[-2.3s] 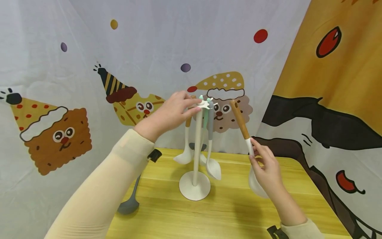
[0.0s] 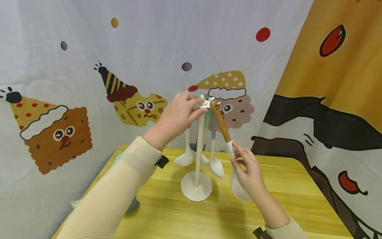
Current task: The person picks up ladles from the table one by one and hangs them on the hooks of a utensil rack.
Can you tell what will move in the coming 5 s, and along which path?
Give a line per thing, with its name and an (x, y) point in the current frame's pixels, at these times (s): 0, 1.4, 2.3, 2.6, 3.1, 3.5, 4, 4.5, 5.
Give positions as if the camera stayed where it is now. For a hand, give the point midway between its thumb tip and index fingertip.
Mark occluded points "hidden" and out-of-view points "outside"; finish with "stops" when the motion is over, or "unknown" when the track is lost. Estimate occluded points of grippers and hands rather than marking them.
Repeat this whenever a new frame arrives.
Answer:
white ladle with wooden handle: (231, 148) (217, 151) (210, 150) stops
dark grey ladle with mint handle: (134, 204) (134, 204) (134, 204) (134, 204) (134, 204) (134, 204) (134, 204) (137, 176) (138, 176)
left hand: (207, 106) (207, 107) (206, 106) (206, 105) (179, 105) (160, 139) (141, 175) (135, 185) (136, 187)
right hand: (233, 152) (218, 157) (213, 149) (215, 143) (223, 114) (206, 100) (193, 98) (199, 107) (201, 105)

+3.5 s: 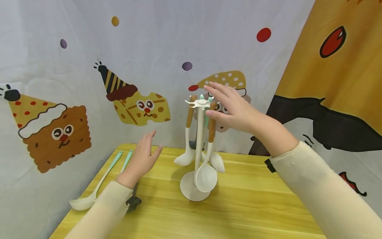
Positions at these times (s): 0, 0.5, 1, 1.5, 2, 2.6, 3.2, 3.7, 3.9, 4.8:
dark grey ladle with mint handle: (133, 205) (133, 205) (137, 176) (138, 176) (139, 175) (141, 167) (148, 156) (157, 144) (161, 140) (172, 138)
left hand: (160, 139) (140, 175) (134, 185) (135, 186) (136, 185) (138, 172) (147, 163) (157, 152) (160, 149) (169, 150)
right hand: (207, 100) (193, 98) (199, 106) stops

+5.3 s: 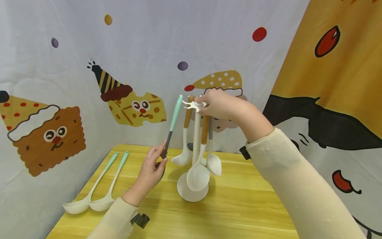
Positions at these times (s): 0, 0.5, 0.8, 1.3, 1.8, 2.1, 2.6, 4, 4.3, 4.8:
dark grey ladle with mint handle: (168, 140) (169, 141) (169, 141) (172, 142) (173, 142) (178, 143) (181, 143) (185, 144) stops
left hand: (167, 151) (168, 151) (168, 151) (170, 153) (172, 153) (177, 155) (181, 156) (179, 160) (175, 160) (160, 158)

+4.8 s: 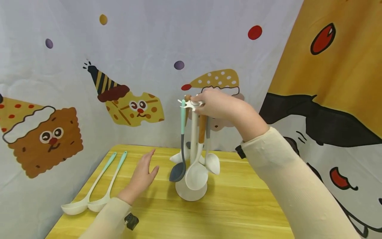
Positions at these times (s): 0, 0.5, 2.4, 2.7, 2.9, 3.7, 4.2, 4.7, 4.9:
white ladle with mint handle: (112, 182) (112, 182) (116, 175) (116, 175) (116, 175) (115, 176) (117, 174) (122, 169) (125, 165)
left hand: (157, 158) (137, 163) (112, 183) unknown

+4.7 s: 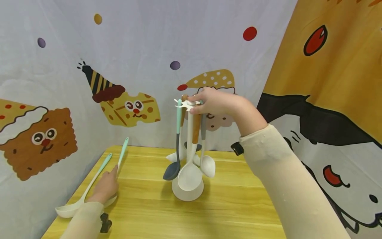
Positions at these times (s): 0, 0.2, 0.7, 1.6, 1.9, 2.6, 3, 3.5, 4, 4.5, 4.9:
white ladle with mint handle: (118, 170) (121, 166) (132, 154) (139, 144) (143, 141) (151, 139) (155, 139) (159, 139) (163, 139) (165, 141) (168, 143)
left hand: (115, 173) (119, 169) (131, 158) (138, 154) (142, 153) (150, 152) (153, 152) (157, 152) (161, 151) (162, 153) (165, 154)
right hand: (189, 106) (189, 106) (189, 106) (189, 106) (188, 105) (187, 107) (188, 112) (190, 113) stops

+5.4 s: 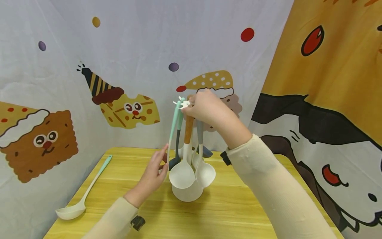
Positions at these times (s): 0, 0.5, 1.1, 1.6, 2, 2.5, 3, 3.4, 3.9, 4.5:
left hand: (168, 155) (169, 154) (167, 157) (157, 158) (150, 160) (146, 160) (137, 161) (127, 164) (113, 167) (100, 175)
right hand: (189, 113) (188, 113) (188, 112) (185, 104) (187, 106) (189, 103) (187, 104) stops

